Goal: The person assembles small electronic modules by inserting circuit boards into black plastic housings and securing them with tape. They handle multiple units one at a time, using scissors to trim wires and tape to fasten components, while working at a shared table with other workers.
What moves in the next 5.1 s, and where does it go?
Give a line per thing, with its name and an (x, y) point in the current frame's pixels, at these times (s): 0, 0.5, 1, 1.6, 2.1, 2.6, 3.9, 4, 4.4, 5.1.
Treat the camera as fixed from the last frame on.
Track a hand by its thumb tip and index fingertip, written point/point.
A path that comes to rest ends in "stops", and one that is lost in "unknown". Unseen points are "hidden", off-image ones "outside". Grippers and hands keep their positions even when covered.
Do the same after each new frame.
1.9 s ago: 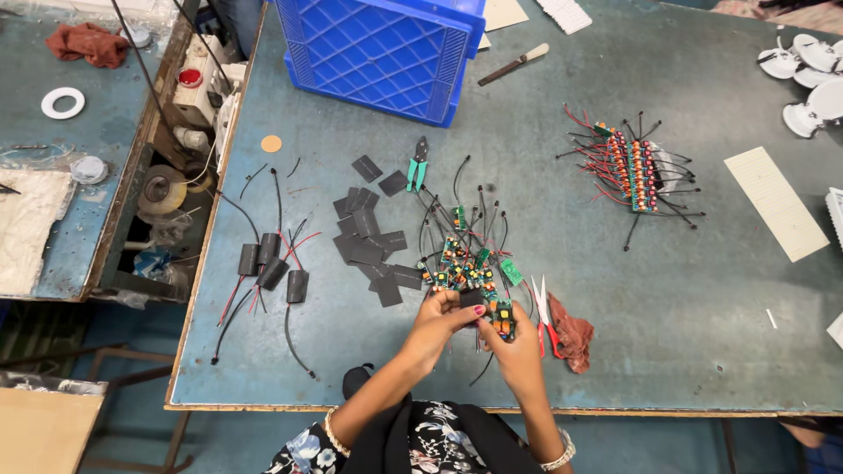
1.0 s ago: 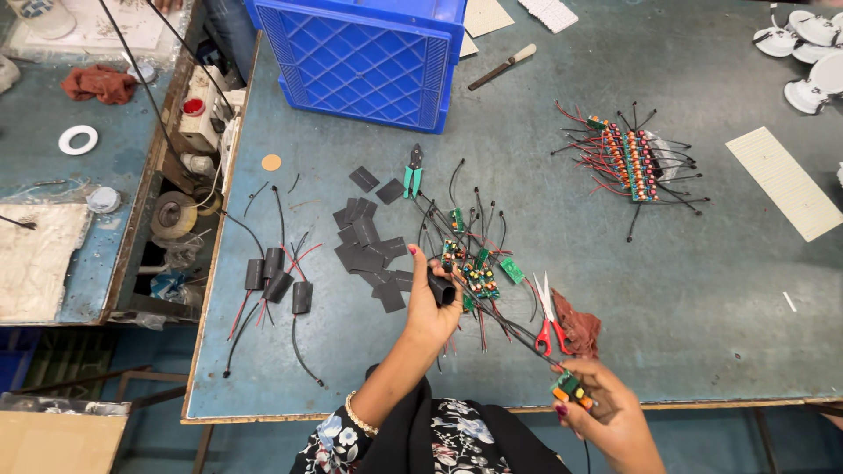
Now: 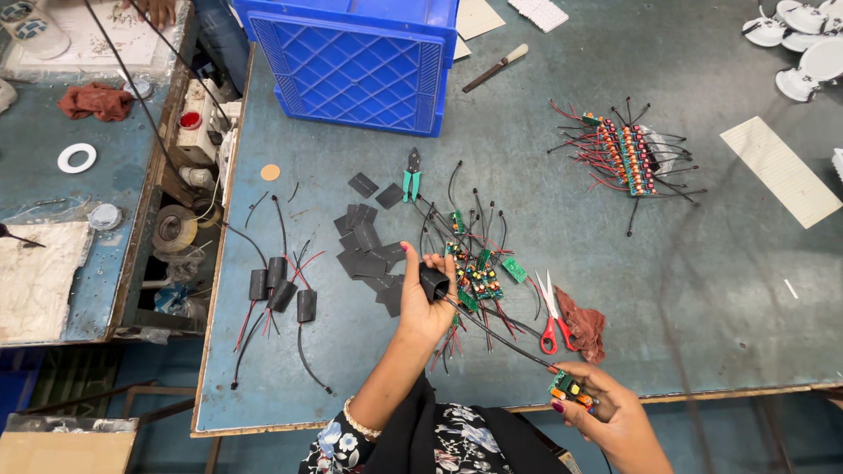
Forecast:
black plastic sleeve: (433, 283) (445, 290) (475, 309) (478, 302) (482, 303) (480, 304) (482, 308) (482, 307) (483, 308) (473, 309)
green circuit board with wires: (570, 391) (554, 385) (498, 339) (492, 329) (501, 324) (502, 331) (508, 323) (508, 322) (511, 322) (495, 329)
left hand: (403, 246)/(421, 263) (417, 250)/(434, 266) (456, 265)/(469, 285) (468, 262)/(473, 279) (470, 258)/(485, 279) (463, 252)/(474, 289) (468, 258)/(479, 285) (466, 261)/(483, 283) (472, 265)/(480, 291) (461, 262)/(467, 288)
right hand: (562, 410)/(559, 369) (543, 401)/(545, 363) (495, 356)/(504, 321) (486, 345)/(502, 322) (500, 340)/(508, 312) (514, 347)/(512, 320) (518, 338)/(517, 311) (515, 337)/(516, 311) (521, 333)/(520, 309) (499, 341)/(500, 316)

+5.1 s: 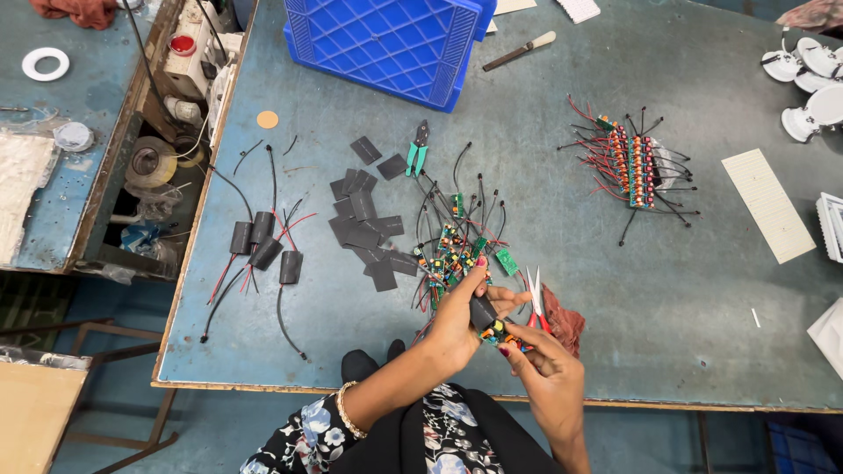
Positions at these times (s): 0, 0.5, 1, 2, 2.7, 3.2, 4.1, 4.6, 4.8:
black plastic sleeve: (482, 313) (488, 310) (477, 308) (479, 311) (475, 290) (473, 291) (464, 293) (457, 286) (462, 295)
green circuit board with wires: (501, 336) (511, 325) (496, 327) (500, 327) (509, 316) (505, 318) (494, 324) (486, 323) (485, 324)
left hand: (476, 263)/(478, 290) (479, 268)/(499, 298) (473, 262)/(472, 289) (467, 266)/(480, 295) (490, 288)/(521, 300) (481, 292)/(510, 291) (475, 289)/(509, 302) (468, 288)/(484, 274) (448, 271)/(479, 292)
right hand: (504, 349)/(507, 324) (513, 336)/(519, 315) (497, 340)/(506, 318) (502, 338)/(509, 317) (521, 326)/(517, 311) (513, 332)/(518, 310) (493, 337)/(507, 319) (478, 335)/(494, 308) (478, 336)/(492, 310)

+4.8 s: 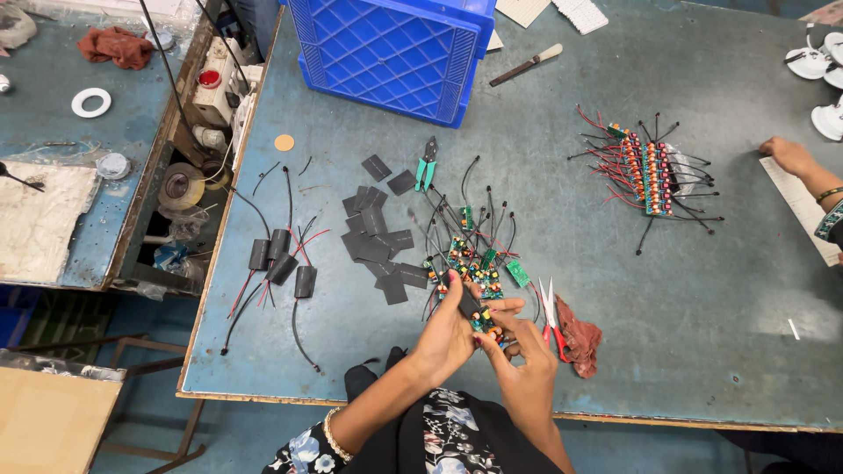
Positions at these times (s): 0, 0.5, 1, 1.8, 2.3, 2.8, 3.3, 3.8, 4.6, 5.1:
black plastic sleeve: (462, 298) (454, 289) (458, 307) (453, 311) (458, 313) (464, 310) (456, 305) (442, 310) stops
green circuit board with wires: (486, 325) (483, 323) (483, 328) (474, 336) (482, 338) (490, 335) (487, 329) (469, 333) (458, 338) (457, 335)
left hand: (448, 275)/(479, 294) (473, 286)/(499, 294) (448, 271)/(487, 313) (440, 265)/(452, 305) (445, 271)/(458, 308) (444, 269)/(483, 304) (428, 260)/(452, 290) (410, 260)/(433, 289) (421, 263)/(432, 291) (415, 259)/(430, 286)
right hand: (479, 338)/(493, 312) (485, 340)/(493, 313) (486, 342)/(493, 318) (469, 348)/(481, 319) (474, 351)/(483, 323) (484, 344)/(490, 319) (485, 339)/(489, 315) (464, 348)/(475, 322) (455, 351)/(460, 327) (458, 351)/(465, 325)

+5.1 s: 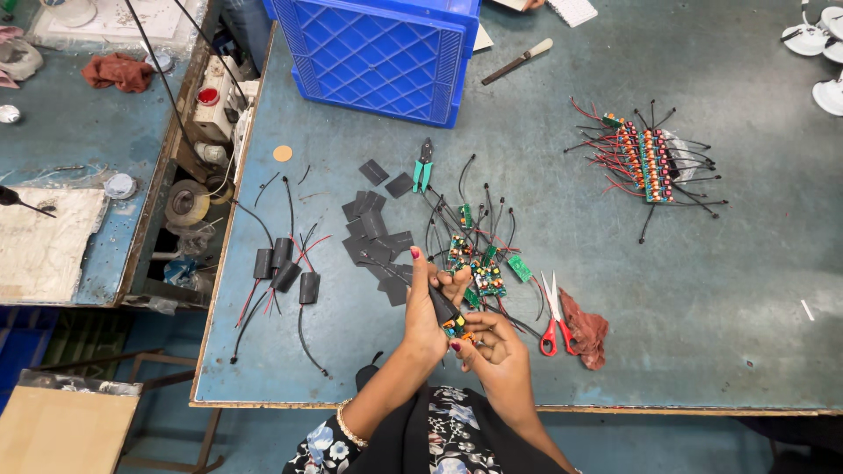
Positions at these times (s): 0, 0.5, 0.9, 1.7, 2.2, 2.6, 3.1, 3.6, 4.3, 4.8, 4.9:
black plastic sleeve: (443, 305) (442, 307) (447, 306) (447, 303) (455, 301) (450, 304) (446, 301) (452, 303) (455, 312) (463, 295) (463, 285)
green circuit board with wires: (458, 329) (457, 333) (468, 325) (475, 320) (485, 315) (479, 320) (472, 322) (478, 323) (477, 327) (488, 320) (491, 319)
left hand: (412, 256)/(429, 282) (409, 257)/(428, 283) (419, 256)/(436, 283) (416, 255)/(433, 285) (423, 267)/(438, 287) (425, 260)/(437, 287) (420, 260)/(438, 281) (422, 257)/(442, 285) (432, 267)/(447, 299) (451, 277)/(469, 279) (460, 299)/(446, 279)
right hand: (459, 345)/(466, 319) (458, 348)/(461, 323) (474, 332)/(473, 312) (469, 333)/(477, 310) (477, 324)/(489, 305) (471, 333)/(481, 313) (470, 336)/(476, 309) (479, 333)/(477, 308) (471, 340)/(474, 299) (482, 334)/(480, 303) (487, 329)/(487, 298)

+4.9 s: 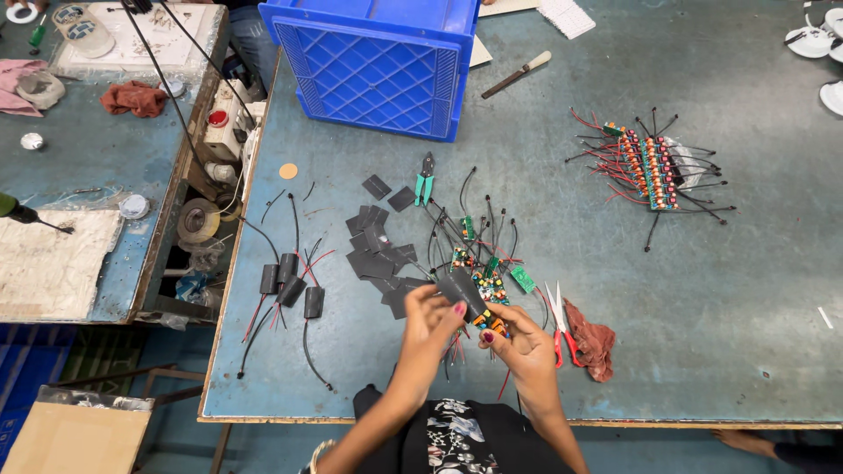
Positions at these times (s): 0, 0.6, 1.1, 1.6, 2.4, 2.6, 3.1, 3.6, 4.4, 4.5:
black plastic sleeve: (460, 292) (458, 286) (453, 292) (456, 289) (445, 304) (441, 314) (443, 317) (442, 321) (437, 318) (436, 317)
green circuit board with wires: (489, 325) (478, 323) (481, 323) (483, 325) (471, 327) (464, 330) (464, 331) (465, 337) (456, 338) (455, 337)
left hand: (456, 306)/(442, 287) (454, 320)/(449, 311) (458, 329)/(451, 321) (461, 323)/(453, 316) (424, 285)/(446, 273) (426, 268)/(426, 295) (432, 273)/(430, 300) (428, 273)/(432, 303) (418, 267)/(428, 301) (416, 268)/(425, 301)
right hand: (485, 336)/(484, 305) (475, 332)/(478, 302) (474, 332)/(480, 303) (472, 329)/(483, 301) (473, 335)/(467, 313) (463, 341)/(461, 312) (457, 343)/(461, 314) (457, 347)/(462, 321) (450, 354)/(464, 330) (450, 356)/(461, 330)

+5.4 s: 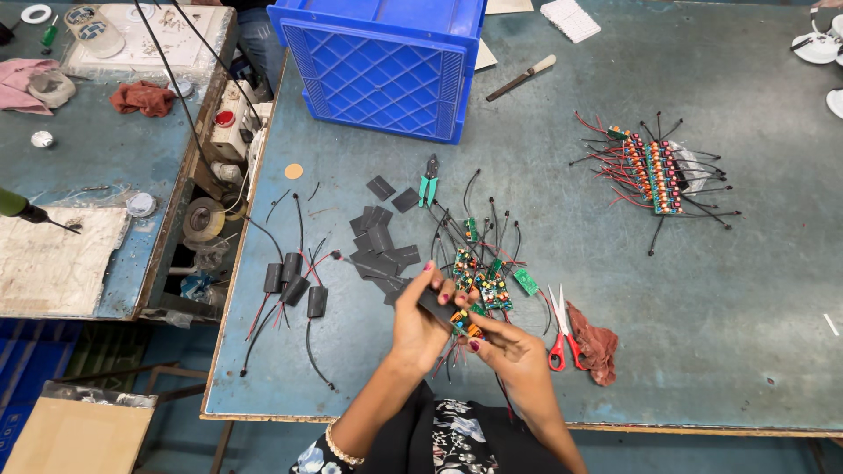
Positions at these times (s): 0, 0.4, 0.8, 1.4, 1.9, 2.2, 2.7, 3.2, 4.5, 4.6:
black plastic sleeve: (437, 305) (445, 312) (452, 316) (433, 296) (441, 294) (446, 285) (490, 333) (497, 342) (508, 353) (508, 352)
green circuit board with wires: (466, 323) (464, 329) (464, 333) (469, 333) (472, 338) (466, 324) hidden hidden (485, 372) (485, 371)
left hand: (425, 263)/(433, 287) (428, 268)/(438, 296) (448, 277)/(449, 301) (464, 296)/(472, 317) (471, 300)/(477, 322) (473, 289)/(472, 311) (499, 358)/(476, 375) (499, 364)/(482, 375) (503, 315)/(494, 374) (499, 312)/(490, 372)
right hand: (476, 345)/(471, 315) (466, 350)/(468, 319) (473, 352)/(471, 322) (474, 349)/(474, 322) (467, 350)/(477, 325) (499, 338)/(497, 313) (510, 339)/(509, 313) (521, 350)/(527, 338) (520, 353)/(510, 351) (519, 354)/(510, 351)

